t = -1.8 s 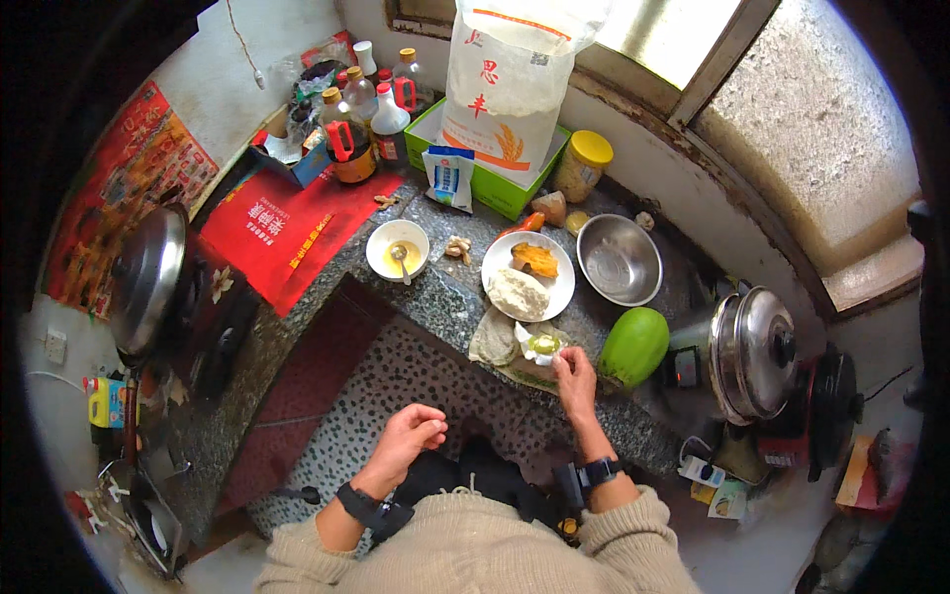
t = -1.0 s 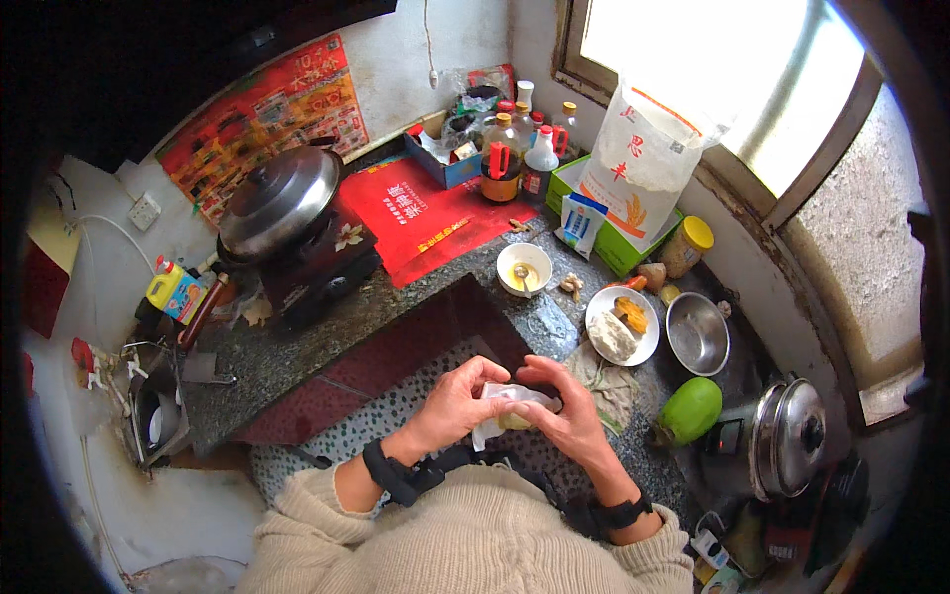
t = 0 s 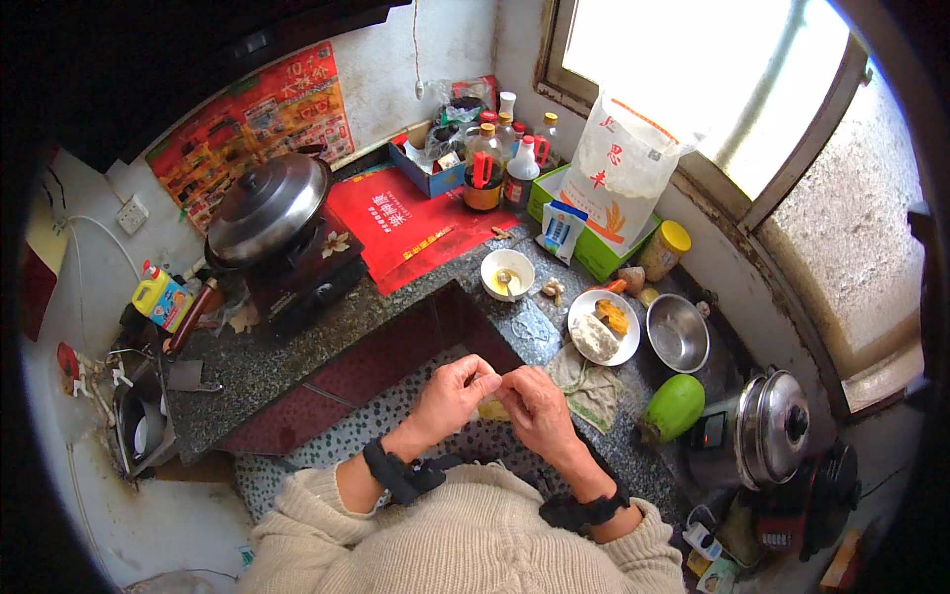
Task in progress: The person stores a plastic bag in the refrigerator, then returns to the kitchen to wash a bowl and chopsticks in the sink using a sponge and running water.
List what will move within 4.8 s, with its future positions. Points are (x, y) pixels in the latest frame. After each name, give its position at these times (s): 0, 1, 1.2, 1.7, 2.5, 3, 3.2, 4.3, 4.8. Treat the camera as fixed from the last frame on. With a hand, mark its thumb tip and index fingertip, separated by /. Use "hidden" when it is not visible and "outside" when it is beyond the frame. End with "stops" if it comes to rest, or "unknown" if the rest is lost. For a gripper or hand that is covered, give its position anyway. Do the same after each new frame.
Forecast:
small white and yellow plastic packet: (494, 405) (542, 397) (539, 385) (521, 402) (512, 380) (520, 372) (511, 382) (497, 379) (495, 381)
torn white wrapper strip: hidden (402, 379) (443, 421) (469, 438) (453, 445) (461, 441) (460, 438) stops
left hand: (497, 380)/(492, 387) (400, 330)/(408, 341) (487, 366)/(490, 367) (509, 384)/(506, 388) (491, 394)/(492, 385) (497, 388)/(496, 382) (495, 385)/(495, 379) (495, 376)/(490, 392) (493, 382)/(494, 389)
right hand: (503, 394)/(506, 389) (569, 369)/(565, 372) (570, 356)/(567, 360) (532, 378)/(534, 361) (514, 399)/(518, 368) (521, 388)/(530, 358) (523, 388)/(541, 345) (514, 396)/(510, 384) (509, 401)/(506, 389)

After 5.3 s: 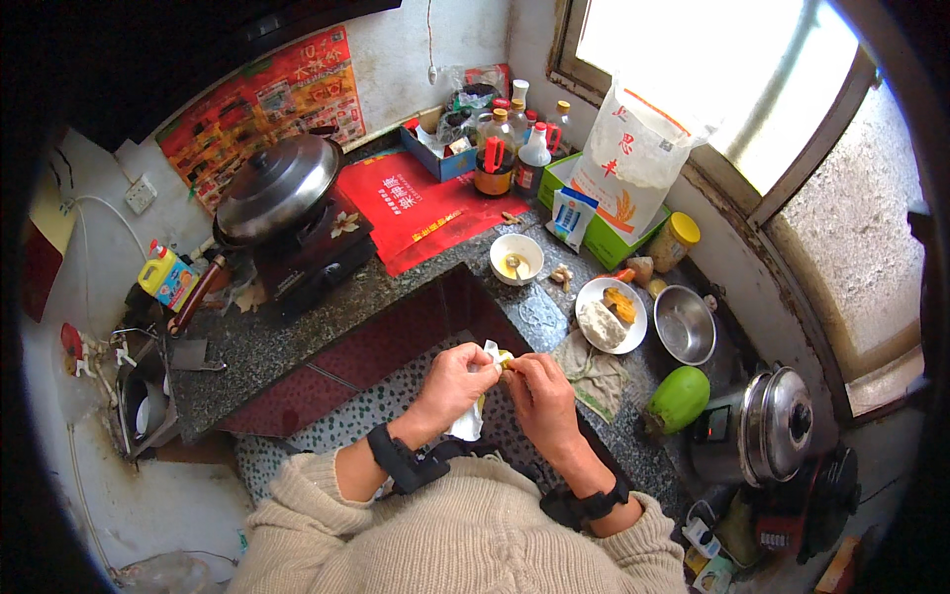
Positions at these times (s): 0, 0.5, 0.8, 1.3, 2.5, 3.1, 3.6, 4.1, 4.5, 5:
small white and yellow plastic packet: (497, 358) (504, 351) (508, 367) (501, 363) (505, 388) (506, 393) (503, 405) (509, 404) (519, 397) (512, 375)
torn white wrapper strip: (468, 425) (469, 424) (466, 415) (464, 429) (485, 419) hidden hidden hidden hidden (445, 421)
left hand: (496, 368)/(493, 373) (504, 360)/(491, 375) (491, 365)/(490, 374) (494, 376)/(483, 380) (500, 357)/(499, 364) (507, 386)/(521, 370) (513, 393)/(522, 377) (511, 396)/(516, 389) (507, 404)/(511, 393) (494, 369)/(496, 345)
right hand: (511, 373)/(517, 366) (515, 361)/(521, 362) (531, 353)/(527, 362) (507, 370)/(516, 358) (517, 361)/(518, 362) (516, 355)/(516, 367) (510, 367)/(514, 380) (518, 366)/(524, 380) (528, 370)/(537, 378) (530, 357)/(537, 362)

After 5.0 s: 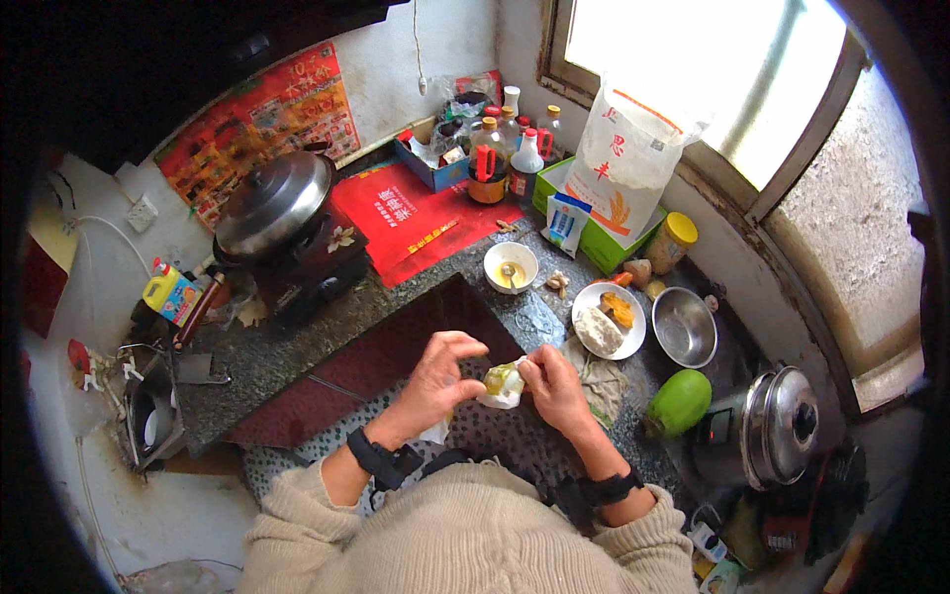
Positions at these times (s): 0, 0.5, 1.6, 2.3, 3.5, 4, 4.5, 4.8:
small white and yellow plastic packet: (502, 385) (489, 384) (520, 383) (333, 387) (167, 457) (145, 426) (151, 398) (151, 392)
torn white wrapper strip: (435, 432) (422, 446) (489, 434) (348, 430) (177, 473) (149, 447) (152, 420) (153, 414)
pale green egg: hidden hidden hidden (423, 416) (164, 411) (164, 398) hidden hidden
left hand: (482, 380)/(484, 356) (465, 388)/(464, 392) (503, 369)/(495, 372) (307, 381)/(321, 382) (158, 464)/(163, 460) (134, 413)/(139, 410) (141, 386)/(143, 376) (142, 380)/(146, 371)
right hand: (520, 366)/(528, 371) (506, 362)/(502, 364) (552, 391)/(538, 386) (425, 396)/(416, 395) (157, 396)/(161, 400) (158, 392)/(162, 385) (162, 385)/(169, 379) (157, 375)/(158, 379)

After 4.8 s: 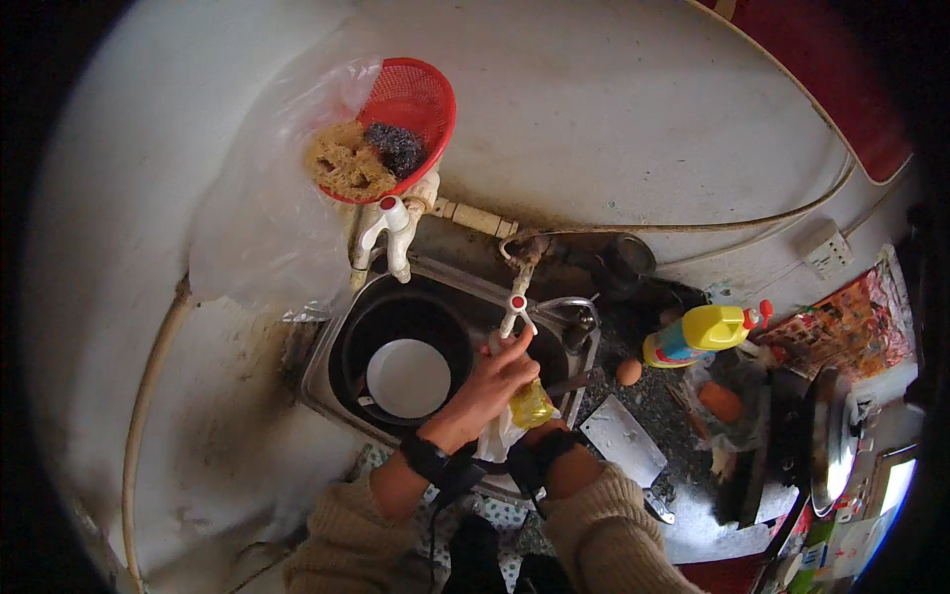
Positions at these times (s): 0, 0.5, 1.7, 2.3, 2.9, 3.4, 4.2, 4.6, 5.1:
small white and yellow plastic packet: (531, 404) (508, 393) (595, 540) outside hidden hidden hidden hidden hidden
torn white wrapper strip: (497, 438) (479, 430) (562, 580) outside hidden hidden hidden hidden hidden
pale green egg: hidden hidden (657, 553) outside hidden hidden hidden hidden hidden
white tap handle with red cap: (522, 310) (521, 306) (642, 407) hidden hidden hidden hidden hidden hidden
left hand: (533, 368)/(530, 336) (511, 356)/(525, 346) (614, 513)/(629, 502) outside unknown
right hand: (519, 339)/(504, 337) (494, 348)/(484, 341) (649, 570)/(669, 536) outside unknown

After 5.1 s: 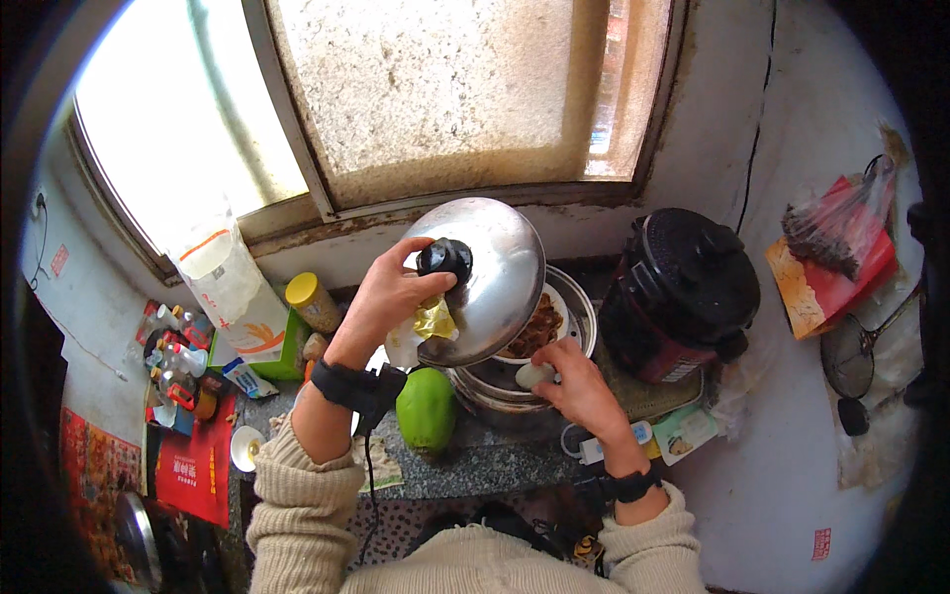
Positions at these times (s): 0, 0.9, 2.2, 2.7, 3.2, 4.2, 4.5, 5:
small white and yellow plastic packet: (433, 319) (509, 350) (314, 538) (303, 543) (293, 541) (236, 519) (228, 528) (252, 498)
torn white wrapper strip: (401, 347) (473, 363) (318, 560) (304, 565) (295, 562) (242, 541) (235, 548) (258, 521)
steel pot lid with black knob: (466, 279) (518, 313) (469, 337) stops
grey-beige cleaning rag: (380, 465) hidden (358, 465) (333, 464) (319, 471) (278, 457) (275, 456) (348, 467)
small white bowl with spoon: (248, 448) (248, 448) (248, 448) (248, 448) (248, 448) (213, 476) (202, 485) (225, 458)
left hand: (452, 281)/(437, 248) (526, 317)/(515, 285) (304, 516)/(308, 520) (293, 524)/(297, 528) (281, 521)/(287, 524) (225, 501)/(232, 502) (215, 509)/(223, 513) (238, 482)/(247, 483)
right hand: (542, 386)/(543, 361) (599, 392)/(601, 378) (361, 488)/(349, 472) (314, 475)/(311, 468) (298, 477)/(288, 452) (272, 468)/(261, 456) (263, 472)/(254, 456) (331, 483)/(322, 464)

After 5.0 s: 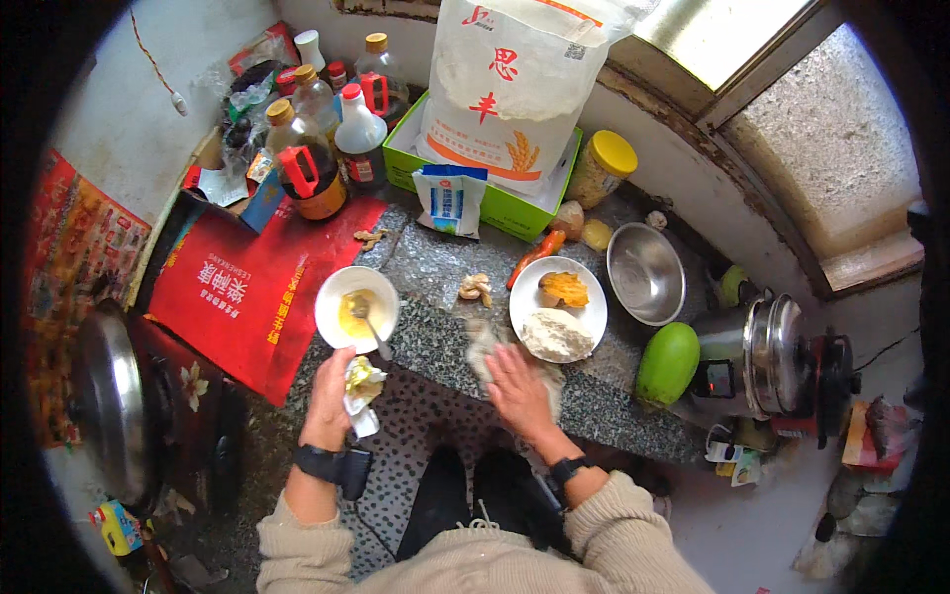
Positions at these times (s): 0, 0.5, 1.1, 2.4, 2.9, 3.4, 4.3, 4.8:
small white and yellow plastic packet: (364, 380) (396, 370) (401, 432) (436, 463) (399, 507) outside outside outside
torn white wrapper strip: (364, 420) (396, 408) (408, 469) (447, 504) (426, 534) outside outside hidden
grey-beige cleaning rag: (512, 371) (604, 409) (555, 399) (595, 401) (593, 397) (330, 567) outside hidden
small white bowl with spoon: (358, 309) (391, 310) (375, 308) (375, 308) (375, 308) (375, 308) hidden hidden
left hand: (348, 347)/(361, 353) (384, 342)/(398, 345) (368, 403)/(388, 405) (404, 450)/(419, 448) (380, 517)/(376, 502) outside outside outside
right hand: (491, 388)/(490, 359) (582, 418)/(585, 395) (532, 403)/(524, 380) (579, 400)/(569, 381) (586, 382)/(578, 370) (315, 526)/(304, 526) outside outside

